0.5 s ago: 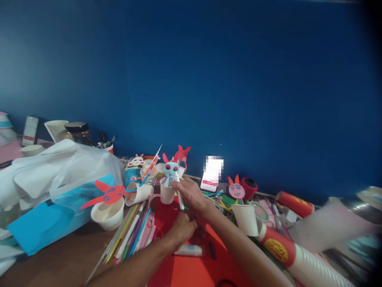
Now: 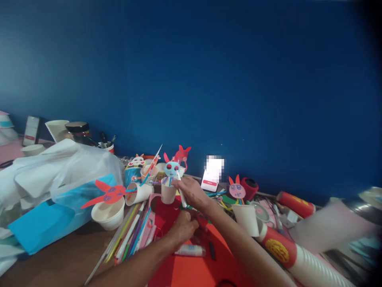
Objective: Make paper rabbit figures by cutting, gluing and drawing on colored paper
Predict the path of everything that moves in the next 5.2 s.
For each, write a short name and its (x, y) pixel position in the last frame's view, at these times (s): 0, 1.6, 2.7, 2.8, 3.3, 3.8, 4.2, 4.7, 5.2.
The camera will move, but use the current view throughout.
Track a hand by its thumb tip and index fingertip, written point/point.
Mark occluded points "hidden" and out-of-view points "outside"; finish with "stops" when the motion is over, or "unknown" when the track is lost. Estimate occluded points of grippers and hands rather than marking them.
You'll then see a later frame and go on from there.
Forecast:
white marker pen: (181, 190) (230, 231) (225, 236) (227, 235) (227, 237) (224, 237) (223, 237) (225, 238) (224, 240)
left hand: (200, 227)/(207, 225) (201, 219)/(205, 217) (203, 219)/(206, 217) (203, 218)/(206, 217) (203, 218)/(207, 217) (203, 219)/(206, 218) (203, 218)/(205, 217) (203, 214)/(203, 220) (202, 215)/(202, 222)
right hand: (178, 188)/(171, 185) (225, 224)/(216, 216) (214, 228)/(213, 224) (216, 227)/(214, 224) (214, 226)/(213, 223) (214, 230)/(211, 228) (212, 229)/(211, 229) (214, 231)/(214, 223) (212, 228)/(213, 223)

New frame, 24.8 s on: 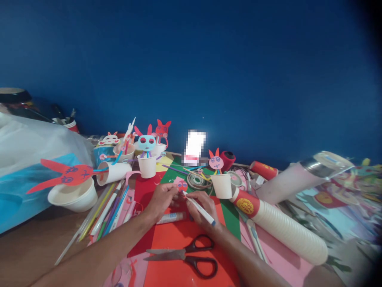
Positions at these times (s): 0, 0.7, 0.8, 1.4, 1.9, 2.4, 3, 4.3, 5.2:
left hand: (182, 188)/(182, 193) (182, 188)/(182, 192) (182, 188)/(182, 192) (181, 188)/(182, 192) (181, 189)/(181, 193) (181, 188)/(182, 193) (178, 185)/(179, 187) (177, 179)/(176, 184) (178, 179)/(178, 184)
right hand: (190, 203)/(186, 198) (190, 203)/(187, 198) (190, 203)/(187, 198) (191, 203)/(188, 198) (190, 203)/(187, 198) (191, 205)/(188, 199) (195, 196)/(194, 188) (199, 199)/(189, 196) (195, 209)/(199, 210)

